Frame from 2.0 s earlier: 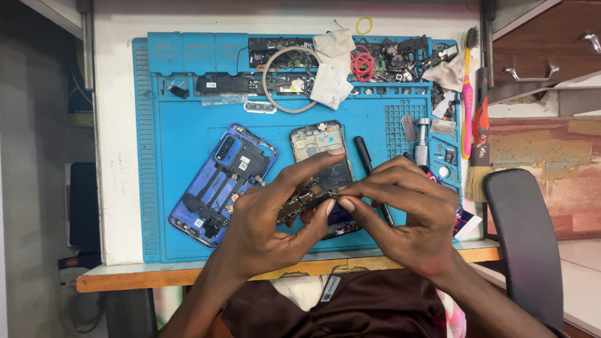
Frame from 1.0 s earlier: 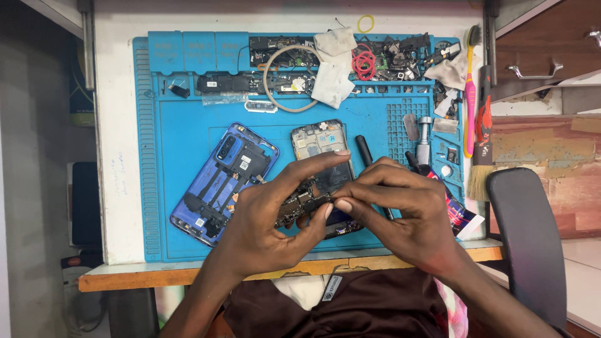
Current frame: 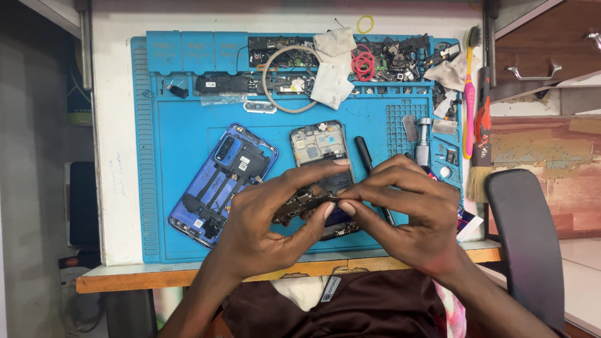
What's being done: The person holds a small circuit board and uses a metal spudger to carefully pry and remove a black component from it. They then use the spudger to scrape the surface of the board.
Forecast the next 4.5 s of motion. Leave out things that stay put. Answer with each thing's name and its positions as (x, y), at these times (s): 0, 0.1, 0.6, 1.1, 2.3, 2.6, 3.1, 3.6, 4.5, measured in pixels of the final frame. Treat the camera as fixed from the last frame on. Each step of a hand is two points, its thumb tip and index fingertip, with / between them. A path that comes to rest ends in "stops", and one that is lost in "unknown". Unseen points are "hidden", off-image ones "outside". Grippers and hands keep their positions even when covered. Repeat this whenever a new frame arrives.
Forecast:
small phone circuit board: (300, 202) (300, 202) (304, 194) (307, 195) (309, 196) (307, 189) (308, 186) (309, 194) (316, 198)
left hand: (329, 210)/(335, 166) (329, 208)/(337, 164) (330, 207)/(332, 162) (326, 203)/(325, 181) (326, 203)/(316, 197) (327, 197)/(320, 187) (329, 195)/(322, 184) (324, 201)/(314, 193) (337, 204)/(326, 194)
right hand: (344, 206)/(345, 189) (343, 206)/(344, 189) (348, 200)/(351, 183) (351, 201)/(357, 184) (353, 202)/(354, 187) (348, 195)/(352, 180) (349, 190)/(351, 175) (350, 198)/(351, 183) (375, 196)/(359, 185)

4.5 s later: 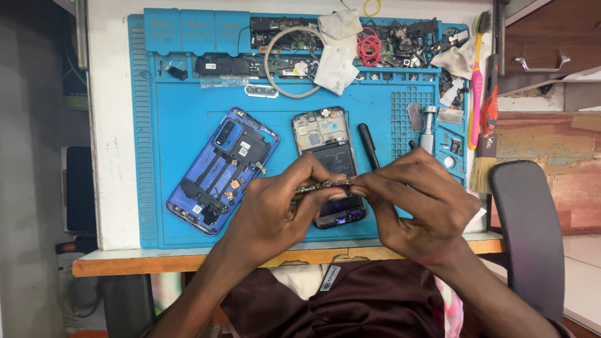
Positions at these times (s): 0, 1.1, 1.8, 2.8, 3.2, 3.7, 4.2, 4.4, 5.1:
small phone circuit board: (317, 187) (315, 173) (318, 175) (313, 173) (313, 173) (316, 175) (315, 177) (316, 178) (315, 186)
thin pointed metal blade: hidden (358, 162) (354, 170) (350, 168) (348, 170) (360, 175) (364, 181) (363, 180) (357, 186)
left hand: (338, 193)/(328, 183) (328, 167)/(331, 162) (335, 173)/(334, 167) (330, 174)/(333, 169) (331, 175)/(334, 168) (323, 170)/(328, 163) (333, 184)/(331, 170) (337, 185)/(335, 167) (336, 189)/(350, 179)
right hand: (377, 185)/(361, 174) (377, 163)/(372, 150) (370, 169)/(377, 160) (363, 170)/(367, 161) (362, 174)/(364, 162) (376, 176)/(381, 156) (384, 180)/(390, 174) (381, 182)/(390, 178) (373, 184)/(381, 178)

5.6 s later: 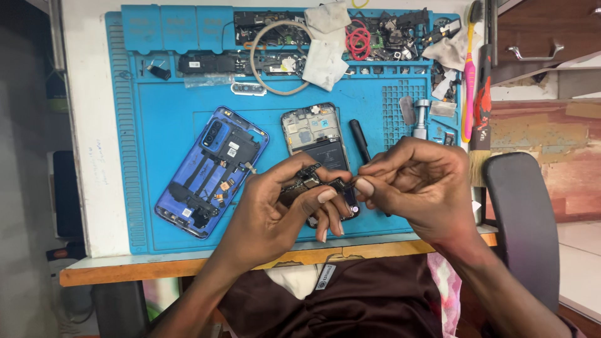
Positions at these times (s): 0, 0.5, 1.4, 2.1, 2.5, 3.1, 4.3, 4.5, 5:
small phone circuit board: (308, 185) (305, 178) (311, 175) (308, 181) (309, 178) (280, 186) (263, 184) (268, 184) (299, 193)
thin pointed metal blade: (350, 184) (355, 180) (350, 172) hidden hidden hidden (365, 116) stops
left hand: (329, 187)/(344, 179) (325, 180)/(341, 170) (328, 174)/(344, 164) (328, 182)/(342, 174) (330, 182)/(348, 172) (321, 190)/(321, 184) (263, 162)/(268, 140) (250, 144)/(300, 123) (298, 165)/(330, 126)
right hand: (365, 182)/(374, 176) (369, 176)/(377, 166) (365, 173)/(374, 168) (360, 178)/(371, 175) (360, 182)/(367, 172) (366, 192)/(364, 180) (442, 117)/(442, 97) (464, 119)/(453, 99) (361, 182)/(354, 156)

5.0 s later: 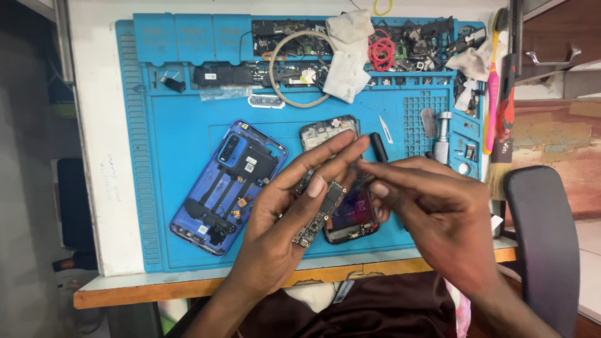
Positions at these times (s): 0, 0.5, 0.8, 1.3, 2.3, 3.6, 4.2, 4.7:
small phone circuit board: (317, 208) (318, 211) (318, 211) (315, 210) (298, 205) (298, 201) (299, 201) (300, 195)
flat rectangular metal scraper blade: hidden (350, 184) (348, 185) (348, 187) hidden hidden hidden (325, 176)
left hand: (319, 182)/(348, 137) (321, 184)/(350, 143) (323, 180)/(355, 147) (334, 188)/(360, 150) (293, 167)/(337, 162) (291, 161)/(303, 124) (294, 159)/(328, 174) (291, 152)/(329, 149)
right hand: (376, 192)/(369, 165) (365, 195)/(360, 177) (362, 196)/(358, 179) (363, 196)/(357, 187) (341, 197)/(329, 193) (334, 193)/(319, 175) (335, 190)/(318, 189) (335, 185)/(327, 169)

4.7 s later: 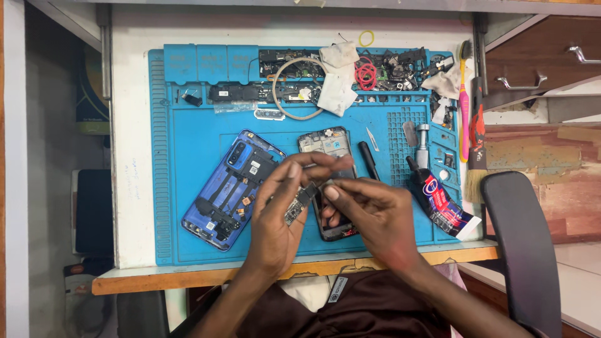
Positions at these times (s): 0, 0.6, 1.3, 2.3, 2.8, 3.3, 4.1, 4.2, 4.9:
small phone circuit board: (299, 202) (291, 198) (293, 198) (288, 197) (288, 199) (290, 202) (298, 207) (304, 208) (345, 213)
flat rectangular metal scraper blade: (322, 187) (308, 191) (312, 187) (310, 205) (307, 211) (305, 212) hidden hidden (385, 225)
left hand: (290, 162)/(325, 161) (268, 159)/(318, 154) (265, 161)/(302, 181) (253, 156)/(298, 177) (252, 158)/(316, 167) (254, 160)/(322, 164) (335, 209)/(327, 173) (359, 276)/(329, 207) (352, 248)/(323, 170)
right hand: (332, 196)/(324, 182) (327, 207)/(322, 187) (324, 206)/(325, 186) (321, 220)/(325, 211) (315, 225)/(322, 219) (313, 229)/(316, 219) (327, 220)/(330, 209) (329, 224)/(331, 211) (391, 236)/(384, 210)

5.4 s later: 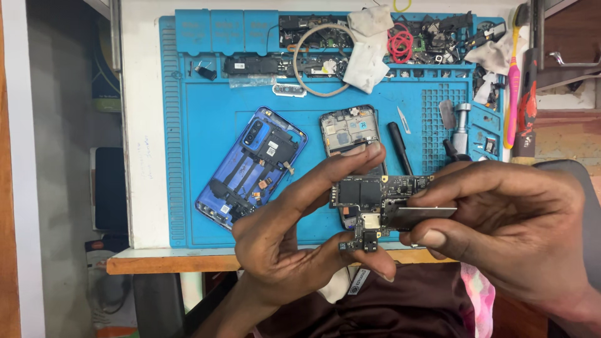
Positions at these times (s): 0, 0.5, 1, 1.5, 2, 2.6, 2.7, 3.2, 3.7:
small phone circuit board: (374, 202) (373, 202) (373, 198) (374, 198) (373, 198) (385, 220) (391, 223) (378, 211) (292, 175)
flat rectangular metal scraper blade: (421, 216) (416, 212) (416, 211) (423, 216) (423, 216) (442, 229) (448, 234) (442, 227) hidden
left hand: (385, 249)/(352, 158) (383, 247)/(350, 159) (377, 243)/(346, 159) (367, 229)/(349, 161) (369, 235)/(348, 165) (413, 279)/(376, 205) (415, 270)/(363, 188) (390, 269)/(338, 170) (244, 151)/(303, 108)
right hand: (429, 226)/(423, 200) (425, 225)/(420, 196) (423, 222)/(421, 195) (426, 221)/(424, 203) (423, 219)/(424, 206) (439, 236)/(436, 219) (441, 241)/(442, 224) (457, 226)/(450, 218) (522, 46)/(559, 0)

